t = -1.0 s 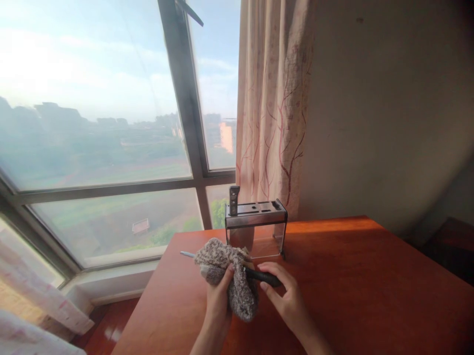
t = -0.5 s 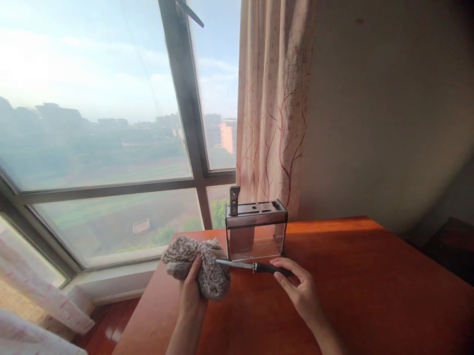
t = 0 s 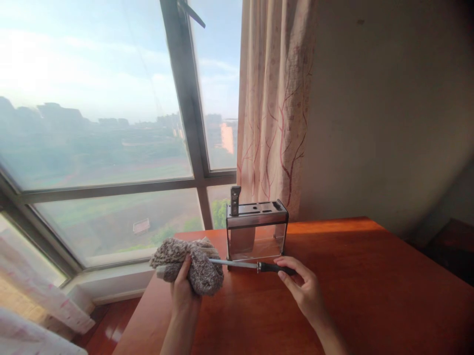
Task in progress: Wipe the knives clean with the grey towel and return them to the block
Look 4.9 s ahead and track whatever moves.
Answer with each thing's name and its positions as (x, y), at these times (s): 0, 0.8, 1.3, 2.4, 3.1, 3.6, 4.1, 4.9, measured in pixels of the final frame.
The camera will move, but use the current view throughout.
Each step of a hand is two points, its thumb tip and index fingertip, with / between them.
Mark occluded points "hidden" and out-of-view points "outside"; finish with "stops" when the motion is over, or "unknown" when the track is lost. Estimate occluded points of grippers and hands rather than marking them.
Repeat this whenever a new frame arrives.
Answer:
grey towel: (190, 262) (231, 275) (202, 264) (232, 275) (199, 264) (200, 264) (231, 274) (195, 264)
left hand: (192, 256)/(189, 249) (237, 267)/(230, 260) (205, 258)/(202, 251) (237, 267)/(230, 261) (201, 256)/(197, 250) (200, 257)/(198, 250) (234, 266)/(229, 260) (196, 256)/(193, 251)
right hand: (282, 272)/(278, 266) (266, 282)/(262, 280) (278, 276)/(275, 271) (266, 283)/(261, 275) (283, 269)/(278, 264) (284, 268)/(280, 263) (265, 282)/(263, 277) (277, 276)/(276, 271)

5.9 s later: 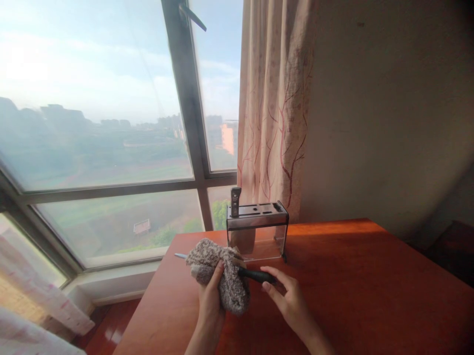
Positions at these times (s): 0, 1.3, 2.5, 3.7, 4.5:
grey towel: hidden (215, 270) (195, 266) (232, 275) (230, 277)
black-handled honing steel: (240, 271) (240, 268) (250, 268) (252, 276) (241, 278)
right hand: (266, 284)/(261, 270) (272, 282)/(271, 278) (292, 262)/(286, 276) (264, 287)/(262, 278) (262, 292)/(258, 282)

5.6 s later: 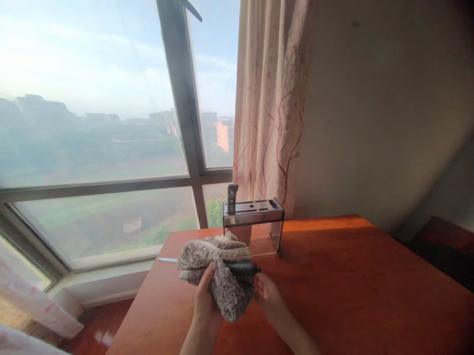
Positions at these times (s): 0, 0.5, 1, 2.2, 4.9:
grey towel: (218, 271) (238, 263) (274, 260) (289, 256) hidden
black-handled honing steel: (225, 266) (234, 266) (262, 267) (279, 261) (277, 271)
left hand: (216, 262)/(221, 251) (245, 271)/(235, 255) (247, 282)/(248, 259) (255, 282)/(259, 282) (255, 288)/(251, 313)
right hand: (253, 291)/(245, 271) (255, 278)/(239, 269) (296, 262)/(283, 253) (292, 250)/(292, 241) unknown

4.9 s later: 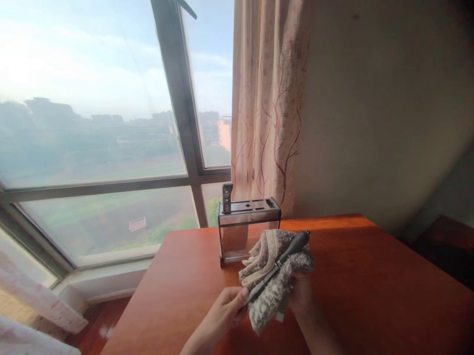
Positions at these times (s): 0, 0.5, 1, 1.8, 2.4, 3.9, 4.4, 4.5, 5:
grey towel: hidden (275, 277) (278, 262) (272, 265) (279, 260) stops
black-handled honing steel: (271, 272) (270, 271) (265, 261) (269, 260) (259, 257) (272, 269) stops
left hand: (247, 289)/(244, 314) (251, 294)/(247, 298) (250, 287)/(251, 302) (251, 289)/(252, 309) (245, 282)/(248, 297) (253, 294)/(250, 311) (256, 294)/(256, 307) (256, 296)/(256, 311) (255, 291)/(254, 300)

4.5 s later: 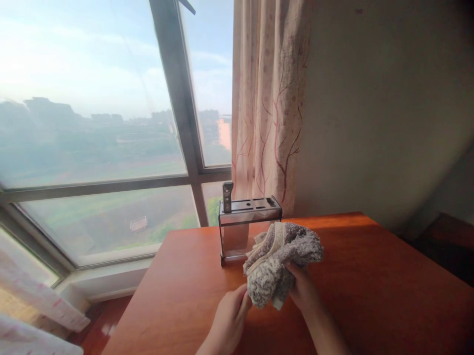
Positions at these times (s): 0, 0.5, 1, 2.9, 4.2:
grey towel: (281, 260) (280, 259) (279, 263) hidden (269, 274)
black-handled honing steel: (274, 268) (273, 266) (273, 275) (261, 260) (265, 262)
left hand: (258, 295)/(257, 310) (256, 291)/(255, 300) (253, 289)/(255, 310) (245, 284)/(244, 285) (249, 285)/(252, 292)

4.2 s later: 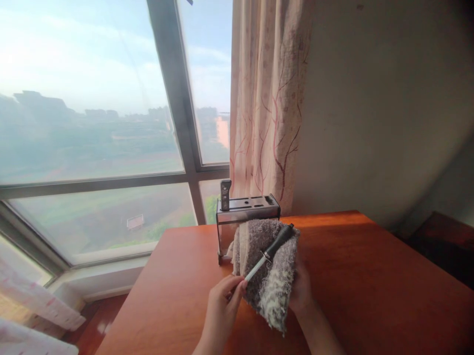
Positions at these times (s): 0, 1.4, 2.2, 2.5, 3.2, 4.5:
grey towel: (267, 272) hidden (268, 276) (268, 269) (272, 270) (279, 259)
black-handled honing steel: (263, 259) (264, 263) (267, 272) (266, 270) (270, 270) (269, 263)
left hand: (247, 282)/(250, 290) (247, 285)/(250, 295) (257, 302)/(247, 320) (253, 293)/(249, 310) (255, 294)/(249, 310) (244, 285)/(243, 291)

